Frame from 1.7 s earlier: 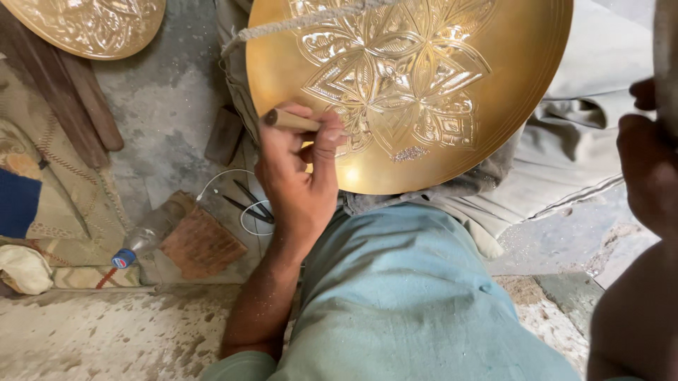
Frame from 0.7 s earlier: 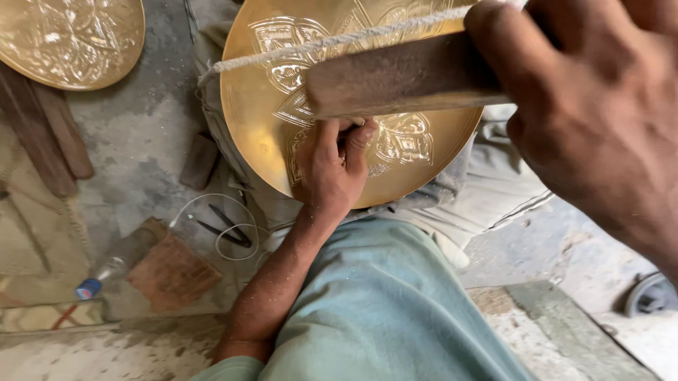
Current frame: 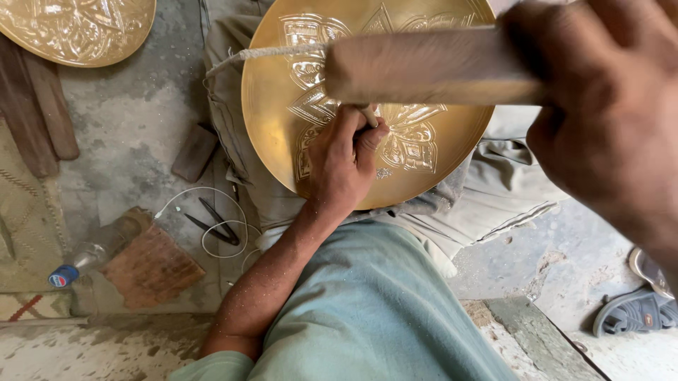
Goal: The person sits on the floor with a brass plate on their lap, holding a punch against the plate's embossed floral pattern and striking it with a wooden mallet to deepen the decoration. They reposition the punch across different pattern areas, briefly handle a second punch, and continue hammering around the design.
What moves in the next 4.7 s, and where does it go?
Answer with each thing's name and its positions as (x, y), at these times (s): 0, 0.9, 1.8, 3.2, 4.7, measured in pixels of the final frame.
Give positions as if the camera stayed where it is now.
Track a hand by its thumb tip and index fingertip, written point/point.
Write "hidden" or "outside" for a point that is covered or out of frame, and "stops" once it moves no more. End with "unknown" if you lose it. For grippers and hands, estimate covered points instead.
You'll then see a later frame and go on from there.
small engraving punch: (369, 115) (372, 115) (374, 128) (372, 127) (381, 130)
wooden bar mallet: (456, 68) (592, 37) (467, 88) (571, 95) (568, 103)
left hand: (386, 124)/(372, 110) (387, 127)/(371, 103) (388, 131)/(376, 118) (386, 140)/(375, 119) (388, 143)/(384, 117)
right hand: (551, 90)/(536, 41) (532, 69)/(520, 28) (560, 109)/(546, 55) (549, 128)/(547, 115) (553, 129)/(553, 132)

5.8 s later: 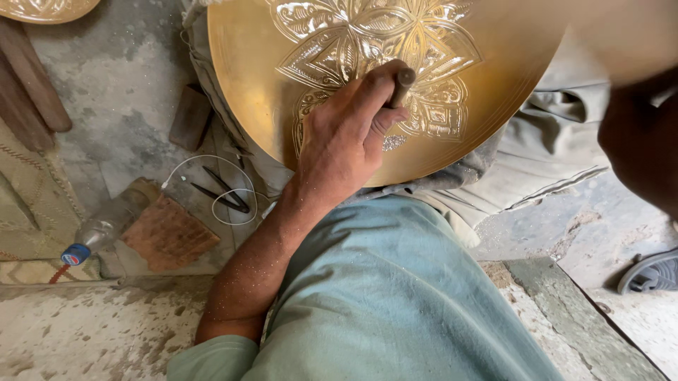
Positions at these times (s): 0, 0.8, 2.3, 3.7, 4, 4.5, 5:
small engraving punch: (400, 90) (390, 93) (400, 96) (390, 105) (378, 101) (381, 107) (377, 106)
wooden bar mallet: (625, 37) (557, 46) (583, 59) (534, 65) (542, 78) (616, 72) (578, 57)
left hand: (399, 108)/(404, 70) (400, 110)/(394, 73) (400, 114)/(405, 81) (382, 120)/(395, 89) (384, 116)/(382, 87) (387, 127)/(383, 95) (380, 125)/(379, 99)
right hand: (612, 80)/(599, 68) (615, 89)/(590, 75) (601, 108)/(604, 62) (587, 88)/(584, 56) (589, 98)/(581, 70) (568, 96)/(551, 70) (575, 93)/(558, 53)

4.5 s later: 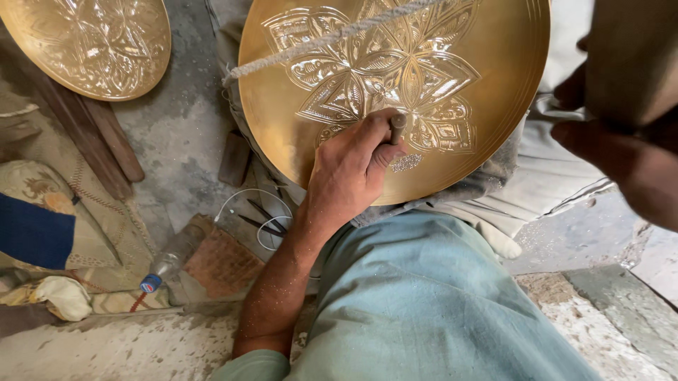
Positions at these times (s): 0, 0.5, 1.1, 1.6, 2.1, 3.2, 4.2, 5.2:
small engraving punch: (396, 129) (393, 129) (402, 127) (405, 127) (401, 128) (407, 131) (410, 124) (415, 127)
wooden bar mallet: (630, 64) (583, 56) (619, 59) (633, 67) (527, 96) (569, 91) (570, 85) (625, 86)
left hand: (405, 146)/(397, 118) (398, 145)/(393, 122) (399, 142)/(403, 116) (398, 142)/(405, 116) (397, 141)/(404, 111) (402, 146)/(411, 113) (390, 140)/(413, 107) (402, 143)/(422, 106)
right hand: (585, 93)/(559, 72) (589, 90)/(560, 56) (603, 85)/(564, 53) (614, 92)/(571, 58) (612, 110)/(588, 66) (608, 132)/(593, 89) (604, 118)/(591, 77) (602, 122)/(593, 82)

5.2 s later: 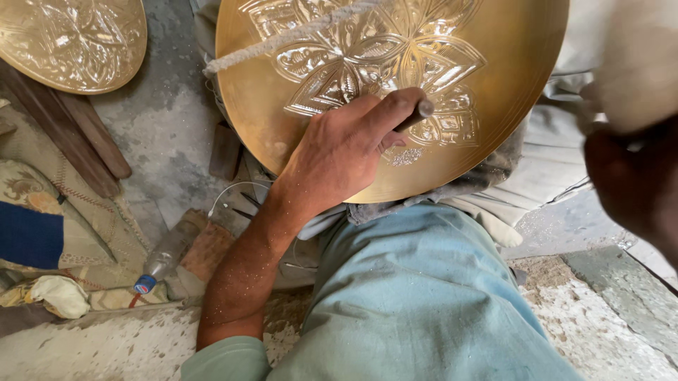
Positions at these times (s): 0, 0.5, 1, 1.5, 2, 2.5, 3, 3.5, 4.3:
small engraving punch: (414, 116) (419, 115) (411, 110) (406, 114) (410, 114) (412, 115) (410, 117) (414, 117) (397, 97)
wooden bar mallet: (641, 69) (614, 80) (609, 77) (641, 64) (634, 74) (593, 73) (544, 101) (546, 121) (627, 66)
left hand: (400, 133)/(421, 94) (407, 132)/(429, 91) (410, 129)/(422, 87) (398, 136)/(413, 95) (399, 134)/(417, 93) (398, 132)/(421, 94) (401, 135)/(420, 97) (395, 132)/(426, 90) (401, 121)/(405, 78)
right hand: (614, 108)/(606, 65) (622, 122)/(616, 75) (614, 129)/(604, 84) (612, 101)/(601, 53) (604, 107)/(596, 59) (593, 116)/(584, 70) (595, 129)/(591, 84) (603, 149)/(600, 105) (612, 133)/(606, 88)

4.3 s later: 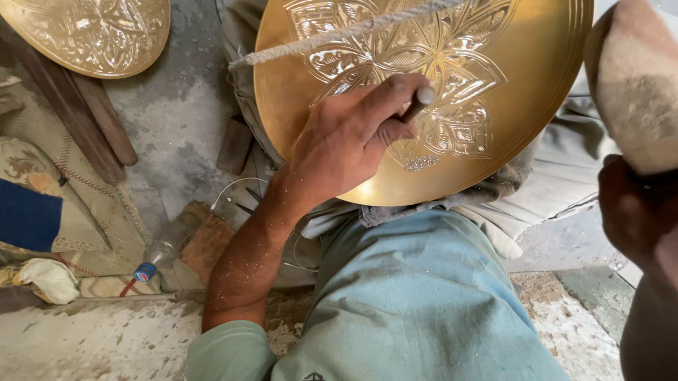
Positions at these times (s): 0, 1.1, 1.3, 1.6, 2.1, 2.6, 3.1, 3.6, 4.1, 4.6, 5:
small engraving punch: (416, 105) (413, 103) (410, 108) (410, 106) (411, 106) (412, 109) (407, 112) (404, 88) (414, 94) (415, 93) (409, 97)
wooden bar mallet: (638, 93) outside (596, 72) (631, 69) (570, 82) (636, 77) (542, 111) (612, 105) (600, 151) (662, 51) (539, 75)
left hand: (418, 129)/(427, 87) (407, 124)/(417, 86) (404, 127)/(413, 94) (403, 127)/(412, 94) (404, 127)/(416, 88) (400, 129)/(420, 89) (398, 130)/(423, 88) (404, 112)/(416, 72) (408, 121)/(420, 72) stops
right hand: (619, 155)/(617, 112) (612, 114)/(628, 60) (613, 110)/(613, 58) (606, 114)/(615, 62) (615, 111)/(634, 54) (621, 129)/(619, 84) (625, 151)/(624, 89) (621, 150)/(634, 94) (606, 109)/(623, 45) (589, 104)/(624, 45) (592, 106)/(614, 52)

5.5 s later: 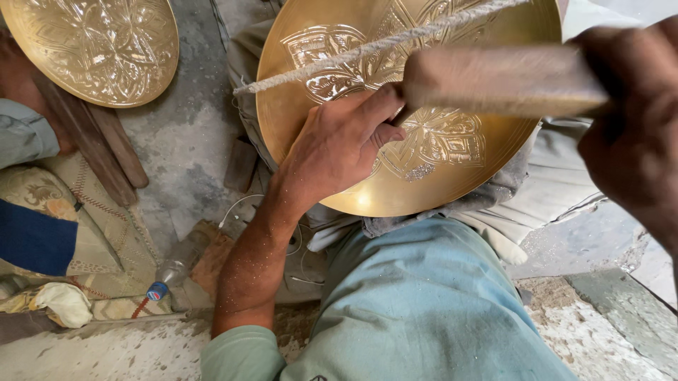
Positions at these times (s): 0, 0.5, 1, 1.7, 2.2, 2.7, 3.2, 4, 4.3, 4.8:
large engraved brass plate: (407, 85) (407, 85) (407, 85) (407, 85) (407, 85) (391, 65) (360, 56) (387, 64) (430, 72) (376, 66)
small engraving punch: (404, 112) (411, 106) (412, 107) (261, 146) (247, 116) (236, 91) (206, 97) (261, 108) (295, 109) (245, 93)
wooden bar mallet: (524, 80) (536, 72) (627, 68) (668, 88) (501, 224) (489, 208) (489, 208) (489, 208) (550, 203) (512, 242)
white twisted rope: (386, 42) (386, 42) (386, 42) (386, 42) (386, 42) (376, 22) (379, 99) (431, 152) stops
left hand: (401, 133)/(413, 83) (403, 132)/(415, 89) (397, 129)/(420, 82) (295, 145)/(272, 123) (259, 83)/(235, 45) (266, 79)/(256, 64) (237, 108)/(219, 88) (285, 109)/(272, 108) (309, 110)/(292, 100) (262, 86)/(265, 91)
right hand: (578, 99)/(581, 63) (591, 99)/(594, 49) (601, 124)/(584, 71) (594, 155)/(619, 136) (506, 164)/(508, 149) outside (495, 8)/outside (466, 179)/(504, 126) (538, 204)/(556, 151) (517, 189)/(522, 155)

